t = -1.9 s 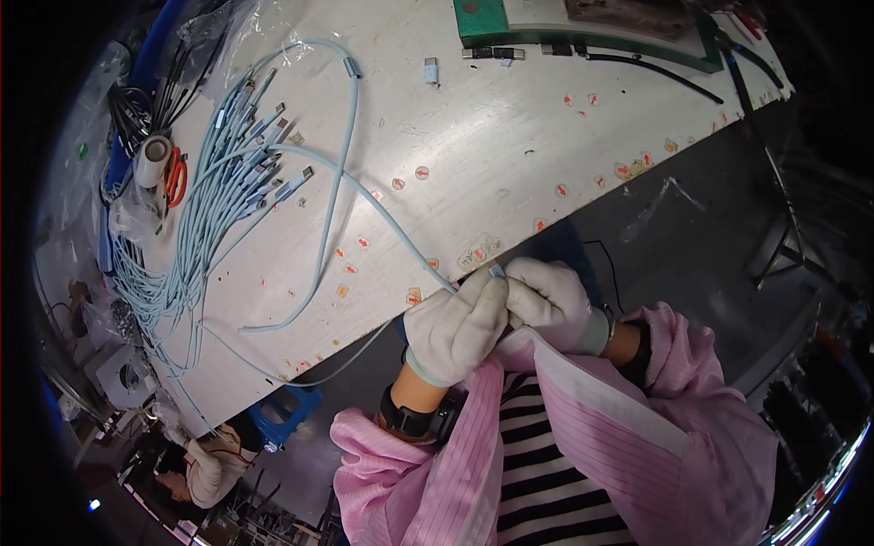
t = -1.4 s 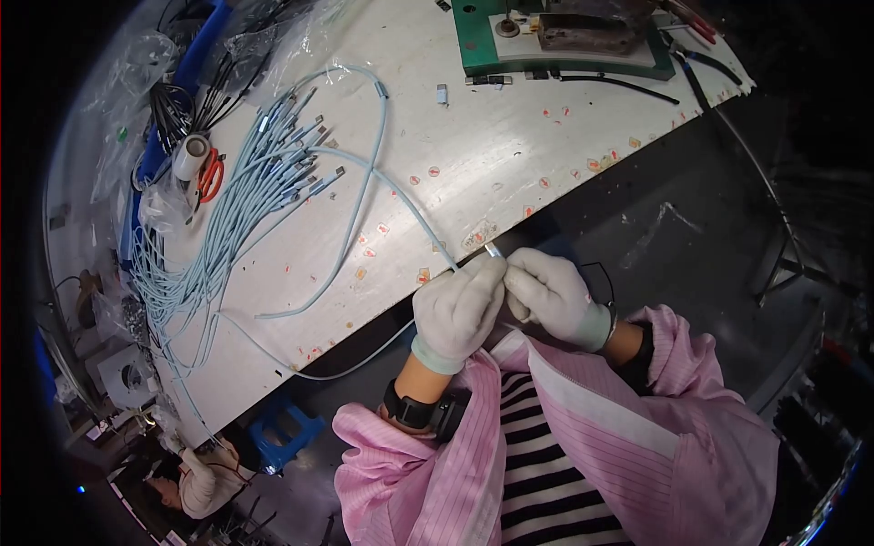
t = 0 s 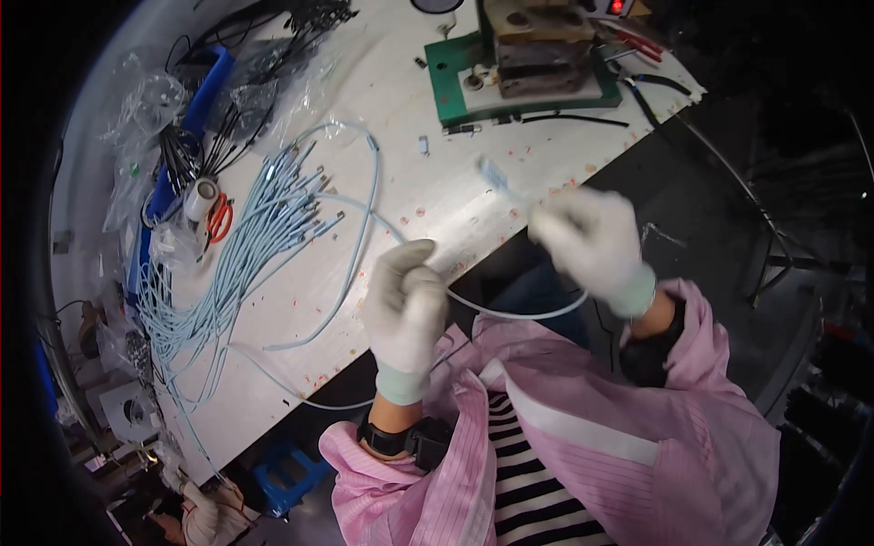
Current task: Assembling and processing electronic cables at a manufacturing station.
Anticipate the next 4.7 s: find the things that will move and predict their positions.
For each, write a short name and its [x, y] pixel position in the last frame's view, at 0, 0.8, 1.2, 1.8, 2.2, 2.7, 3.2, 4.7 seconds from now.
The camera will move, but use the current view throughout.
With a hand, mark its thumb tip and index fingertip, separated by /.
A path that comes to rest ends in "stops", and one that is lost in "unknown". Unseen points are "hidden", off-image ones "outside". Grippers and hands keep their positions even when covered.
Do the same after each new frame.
light blue USB cable: [471, 307] [450, 273] [446, 281] [395, 248] [403, 262] [427, 248] [453, 267] [446, 311]
light blue USB cable: [341, 407] [336, 406] [333, 402] [295, 404] [327, 414] [337, 410] [345, 408] [462, 317]
left hand: [434, 282]/[431, 250] [388, 273]/[408, 259] [386, 275]/[411, 265] [497, 290]/[522, 298] [504, 270]/[520, 283] [503, 273]/[492, 262] [501, 299]/[502, 292] [326, 272]/[316, 209]
right hand: [530, 229]/[535, 234] [546, 101]/[540, 127] [545, 102]/[535, 125] [457, 190]/[445, 178] [477, 217]/[465, 236] [501, 254]/[487, 239] [493, 258]/[489, 250] [534, 99]/[528, 119]

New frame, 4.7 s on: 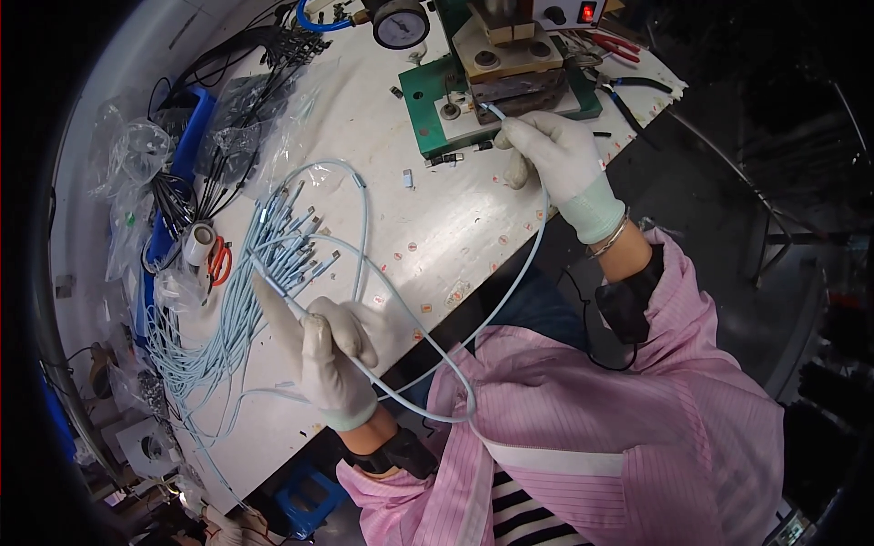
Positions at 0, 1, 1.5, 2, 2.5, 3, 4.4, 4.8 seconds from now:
light blue USB cable: [440, 349] [394, 288] [402, 299] [402, 300] [396, 304] [409, 302] [402, 293] [395, 293]
light blue USB cable: [457, 348] [372, 400] [383, 422] [380, 413] [378, 397] [374, 417] [349, 413] [345, 415]
left hand: [324, 326]/[306, 266] [466, 289]/[462, 279] [483, 340]/[476, 319] [478, 342]/[467, 317] [485, 337]/[470, 317] [483, 350]/[477, 334] [456, 358]/[450, 343] [431, 361]/[433, 344]
right hand: [505, 124]/[502, 145] [499, 117]/[497, 142] [502, 336]/[501, 344] [480, 317]/[480, 326] [479, 317]/[477, 319] [485, 351]/[487, 345] [460, 357]/[465, 341] [471, 371]/[477, 363]

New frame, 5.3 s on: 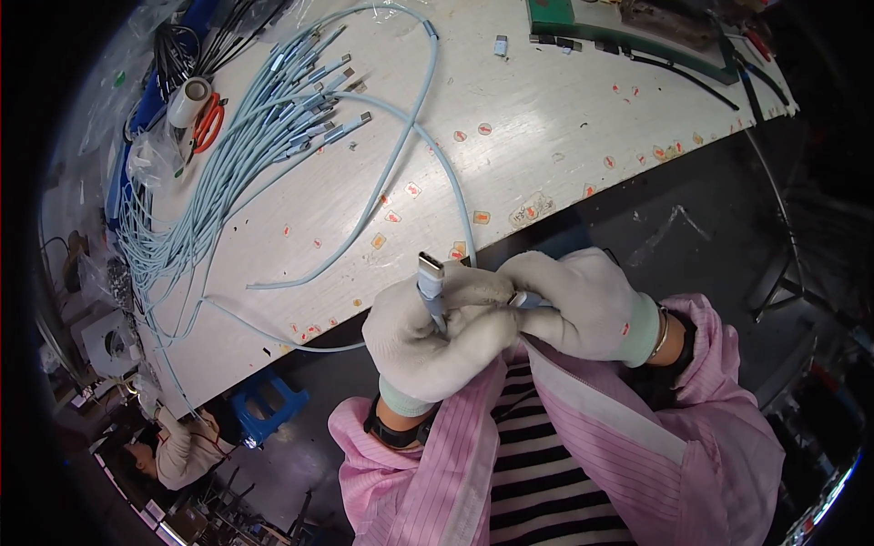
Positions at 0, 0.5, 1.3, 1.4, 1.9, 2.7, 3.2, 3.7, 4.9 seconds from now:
light blue USB cable: [328, 349] [331, 350] [328, 348] [328, 348] [331, 354] [333, 361] [330, 351] [341, 369] [341, 353]
left hand: [480, 313]/[485, 289] [503, 314]/[492, 303] [505, 323]/[492, 305] [502, 323]/[491, 307] [501, 324]/[497, 311] [493, 317]/[493, 296] [478, 319]/[481, 301] [518, 341]/[527, 284] [514, 325]/[513, 282]
right hand: [509, 316]/[511, 282] [525, 328]/[529, 306] [513, 327]/[510, 293] [513, 326]/[511, 292] [520, 337]/[525, 317] [517, 322]/[518, 349] [512, 337]/[517, 323] [534, 314]/[515, 351] [521, 303]/[522, 322]

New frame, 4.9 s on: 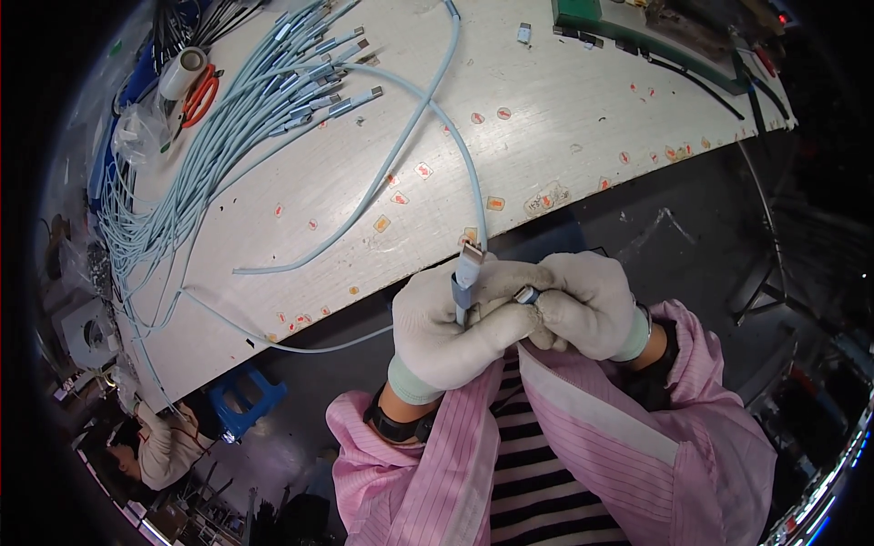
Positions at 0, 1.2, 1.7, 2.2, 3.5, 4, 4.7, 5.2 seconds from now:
light blue USB cable: [474, 177] [483, 160] [389, 320] [359, 226] [368, 211] [445, 197] [497, 149] [414, 205]
light blue USB cable: [341, 347] [331, 346] [572, 260] [657, 190] [725, 248] [669, 234] [643, 395] [793, 212]
left hand: [531, 318]/[527, 274] [452, 274]/[478, 278] [173, 446]/[180, 414] [423, 375]/[415, 353] [463, 421]/[453, 405] [462, 460]/[457, 413] [668, 488]/[742, 428] [228, 267]/[308, 242]
right hand: [538, 296]/[534, 316] [505, 326]/[513, 319] [843, 341]/[793, 342] unknown

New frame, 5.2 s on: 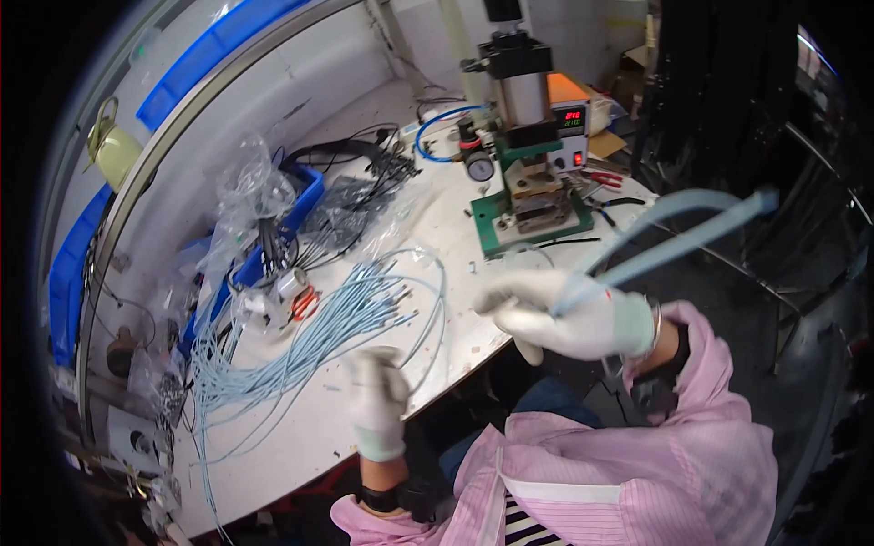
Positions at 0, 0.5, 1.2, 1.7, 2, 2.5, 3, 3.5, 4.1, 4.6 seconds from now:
light blue USB cable: [434, 352] [395, 400] [397, 393] [397, 393] [397, 393] [397, 393] hidden hidden hidden hidden
light blue USB cable: [601, 266] [350, 295] [427, 228] [427, 228] [427, 228] [427, 228] hidden hidden hidden hidden
adjustable metal wrench: hidden hidden [590, 163] [564, 164] [581, 146] [675, 73] outside outside [567, 9] [575, 1]
left hand: [365, 356]/[395, 355] [282, 412]/[300, 404] [302, 419]/[274, 401] [298, 413]/[281, 410] [302, 420]/[283, 410] [270, 380]/[242, 375] [489, 20]/[454, 11] [525, 10]/[514, 15] [530, 29]/[520, 32] [535, 27]/[524, 29]
right hand: [505, 316]/[482, 307] [351, 299]/[341, 269] [607, 172]/[607, 170] [576, 167]/[574, 164] [589, 142]/[588, 138] [718, 107]/[708, 99] [636, 13]/[618, 8] [619, 9]/[600, 5] [627, 6]/outside [650, 10]/[633, 5]

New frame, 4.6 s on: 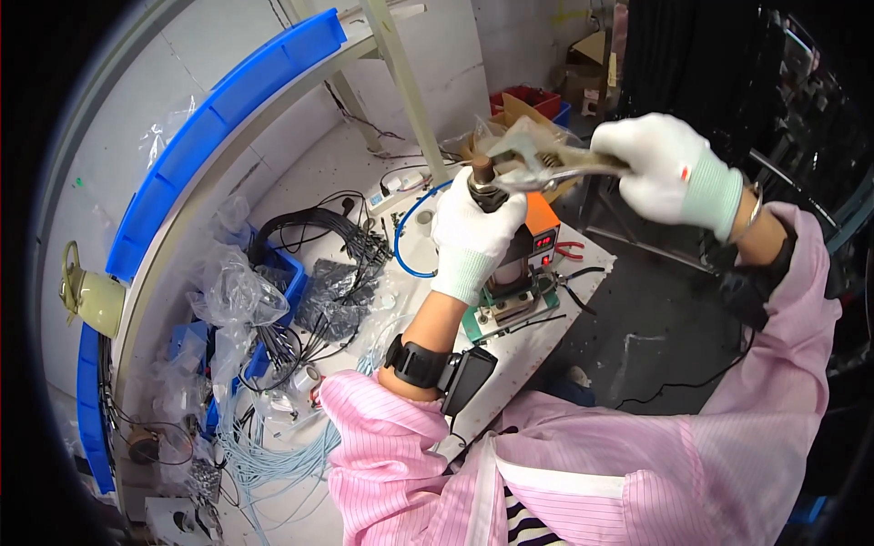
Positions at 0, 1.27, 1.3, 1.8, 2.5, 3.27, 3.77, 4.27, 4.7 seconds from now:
adjustable metal wrench: [563, 162] [565, 137] [560, 136] [532, 154] [534, 160] [600, 223] hidden hidden hidden
left hand: [519, 194]/[505, 182] [519, 201]/[501, 187] [517, 201]/[501, 188] [521, 201]/[506, 183] [518, 192]/[496, 172] [466, 224]/[435, 198] [344, 485]/[328, 484] [375, 500]/[371, 507] [360, 484]/[359, 492]
right hand: [638, 173]/[621, 160] [572, 138]/[556, 125] [573, 139]/[556, 126] [547, 158]/[528, 148] [567, 159]/[554, 148] [609, 227]/[608, 223] [567, 234]/[560, 226] [582, 230]/[579, 232] [470, 405]/[467, 400]

